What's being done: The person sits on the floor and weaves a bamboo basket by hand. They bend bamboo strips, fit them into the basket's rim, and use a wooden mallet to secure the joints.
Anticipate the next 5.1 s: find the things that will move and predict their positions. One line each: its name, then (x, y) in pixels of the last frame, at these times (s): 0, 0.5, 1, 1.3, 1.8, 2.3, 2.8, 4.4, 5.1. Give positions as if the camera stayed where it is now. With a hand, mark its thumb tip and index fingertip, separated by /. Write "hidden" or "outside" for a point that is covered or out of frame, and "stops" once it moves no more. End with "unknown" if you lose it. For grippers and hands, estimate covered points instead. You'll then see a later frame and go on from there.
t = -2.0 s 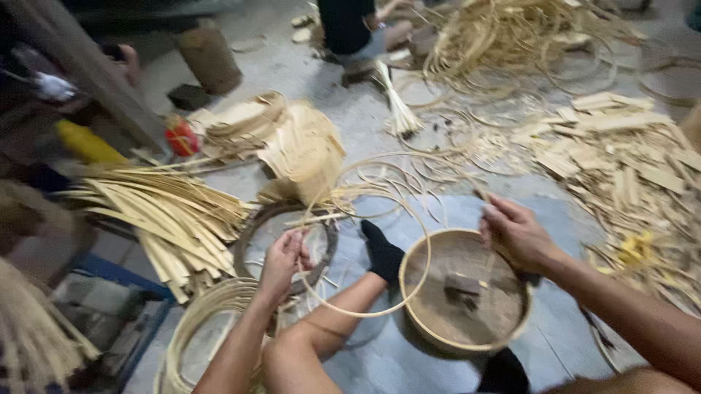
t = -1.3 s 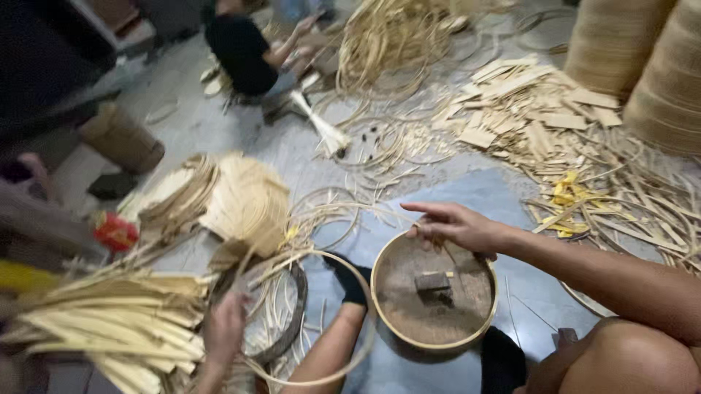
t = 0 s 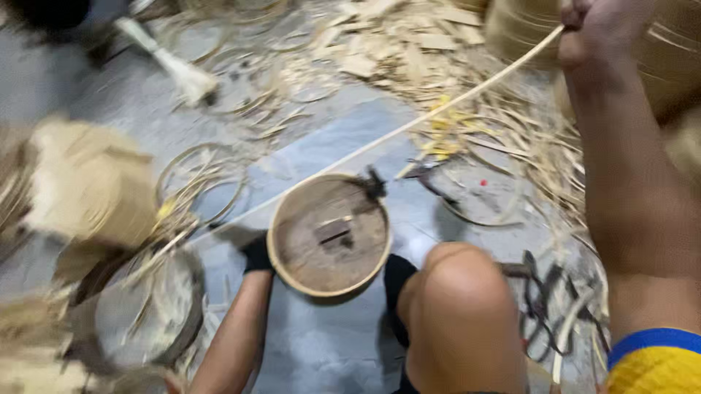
long thin bamboo strip: (361, 148) (330, 109) (525, 184) (587, 170) (602, 243) (590, 232) (357, 227) (430, 268) (408, 222)
round bamboo basket: (329, 234) (329, 234) (329, 234) (329, 234) (329, 234) (329, 234) (329, 234) (347, 190) (348, 203)
metal pruning shears: (434, 184) (463, 198) (486, 169) (417, 164) (435, 184) (472, 215) (508, 245) stops
left hand: (345, 227)/(347, 224) (262, 186)/(267, 184) (337, 159)/(341, 158) (367, 158)/(374, 156) (404, 171)/(411, 164) (383, 132)/(391, 117) (135, 155)/(141, 138) (325, 175)/(321, 159) (324, 180)/(319, 179)
right hand: (390, 40)/(370, 36) (443, 171)/(454, 160) (492, 186)/(497, 178) (434, 187)/(419, 166) (428, 196)/(432, 199) (541, 101)/(484, 132) (415, 150)/(414, 165) (439, 184)/(435, 189) (413, 127)/(418, 139)

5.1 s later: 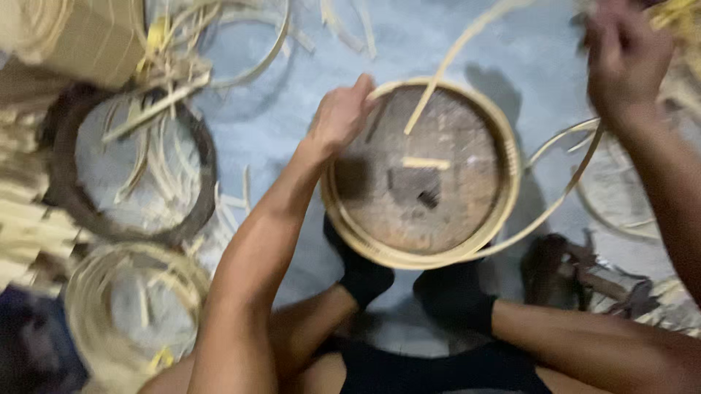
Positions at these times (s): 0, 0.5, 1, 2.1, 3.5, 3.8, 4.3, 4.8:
long thin bamboo strip: (515, 239) (485, 213) (454, 216) (485, 188) (499, 220) (502, 225) (444, 228) (545, 252)
round bamboo basket: (421, 173) (427, 143) (414, 140) (413, 145) (444, 164) (448, 167) (472, 144) (445, 172)
metal pruning shears: (613, 274) (613, 274) (613, 274) (613, 274) (613, 274) (613, 274) (617, 260) (620, 247)
left hand: (375, 97)/(366, 90) (386, 75)/(377, 61) (387, 81)/(381, 67) (375, 67)/(366, 62) (397, 87)/(382, 81) (400, 91)/(387, 84) (391, 56)/(381, 66) (430, 127)/(432, 132)

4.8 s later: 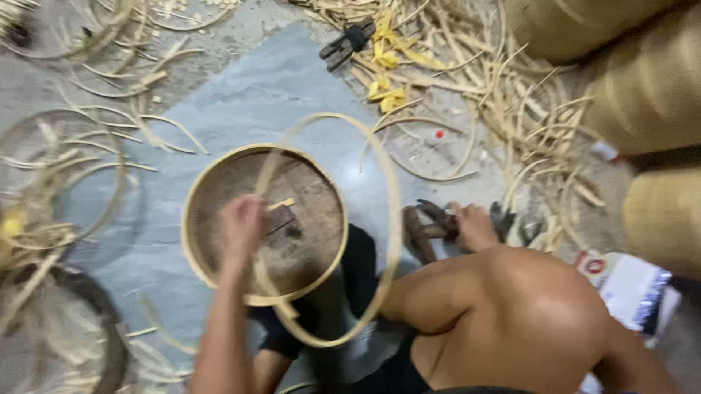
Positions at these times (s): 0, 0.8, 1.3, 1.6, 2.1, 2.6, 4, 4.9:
long thin bamboo strip: (392, 246) (500, 239) (344, 207) (363, 119) (455, 216) (363, 68) (252, 334) (400, 321)
metal pruning shears: (460, 217) (357, 204) (354, 167) (358, 181) (349, 177) (349, 175) (397, 146) (422, 161)
left hand: (260, 198)/(267, 200) (312, 188)/(313, 183) (265, 139)/(278, 134) (286, 160)/(297, 152) (312, 167)/(319, 159) (311, 166)/(319, 158) (397, 229)/(395, 223) (177, 227)/(173, 227)
right hand: (461, 235)/(456, 204) (364, 224)/(363, 210) (364, 199)/(355, 188) (366, 208)/(358, 192) (359, 200)/(351, 173) (346, 186)/(351, 182) (425, 17)/(388, 61) (366, 138)/(356, 137)

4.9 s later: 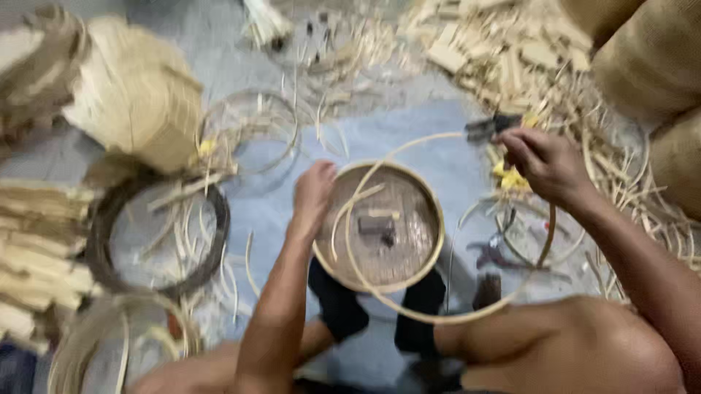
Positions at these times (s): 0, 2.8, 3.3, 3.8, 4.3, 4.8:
long thin bamboo strip: (471, 316) (407, 228) (402, 230) (374, 221) (372, 226) (384, 209)
round bamboo basket: (378, 227) (397, 203) (395, 209) (377, 215) (378, 217) (389, 209)
left hand: (331, 177)/(326, 177) (387, 153)/(385, 148) (381, 155)/(376, 153) (369, 154)/(368, 151) (369, 159)/(370, 155) (377, 172)/(368, 168)

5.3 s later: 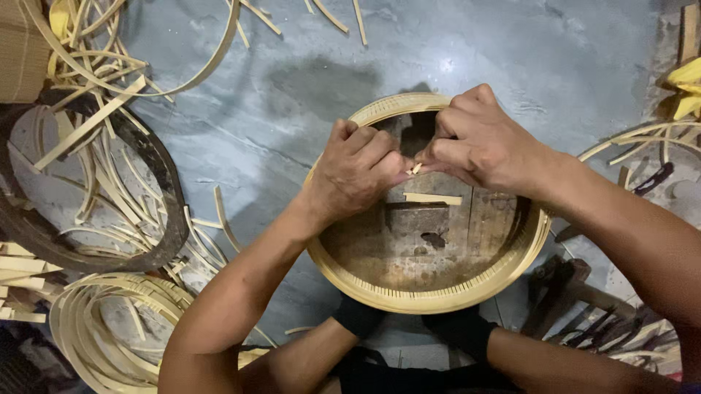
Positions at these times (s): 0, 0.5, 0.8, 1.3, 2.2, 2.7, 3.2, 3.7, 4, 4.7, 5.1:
long thin bamboo strip: (422, 301) (423, 303) (423, 308) (424, 321) (417, 329) (417, 335) (427, 330) (420, 340) (421, 346) (536, 322) outside
round bamboo basket: (427, 204) (425, 204) (426, 207) (429, 220) (427, 228) (424, 238) (431, 236) (430, 246) (443, 256) (465, 285) (465, 285)
metal pruning shears: (651, 184) (651, 184) (651, 184) (651, 184) (651, 184) (651, 184) (651, 184) (651, 184) (651, 184) (604, 229) (590, 235)
left hand: (411, 172)/(386, 167) (396, 150)/(401, 142) (398, 144)/(401, 132) (396, 147)/(410, 129) (395, 141)/(399, 143) (402, 134)/(392, 121) (393, 147)/(394, 126) (397, 144)/(396, 120) (408, 148)/(420, 135) (412, 212)/(413, 204) (539, 276)/(544, 263)
right hand: (426, 174)/(435, 162) (421, 149)/(429, 141) (422, 142)/(423, 128) (425, 142)/(429, 134) (418, 143)/(416, 120) (414, 138)/(411, 119) (427, 147)/(421, 129) (423, 145)/(421, 124) (446, 155)/(443, 140) (624, 250)/(635, 212) (612, 262)/(623, 236)

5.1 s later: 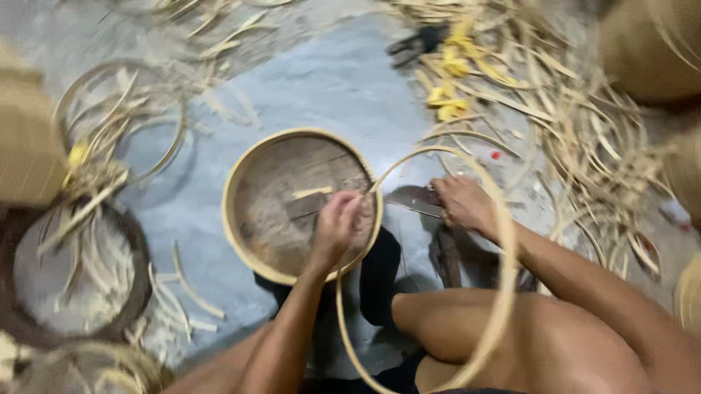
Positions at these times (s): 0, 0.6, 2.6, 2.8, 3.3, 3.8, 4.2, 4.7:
long thin bamboo strip: (508, 268) (558, 271) hidden hidden hidden (323, 243) (311, 252) (273, 243)
round bamboo basket: (302, 206) (302, 206) hidden hidden hidden (312, 187) (300, 200) (284, 200)
metal pruning shears: (429, 198) (389, 218) hidden hidden hidden hidden hidden (385, 134)
right hand: (439, 204)/(437, 186) (406, 241)/(389, 200) unknown

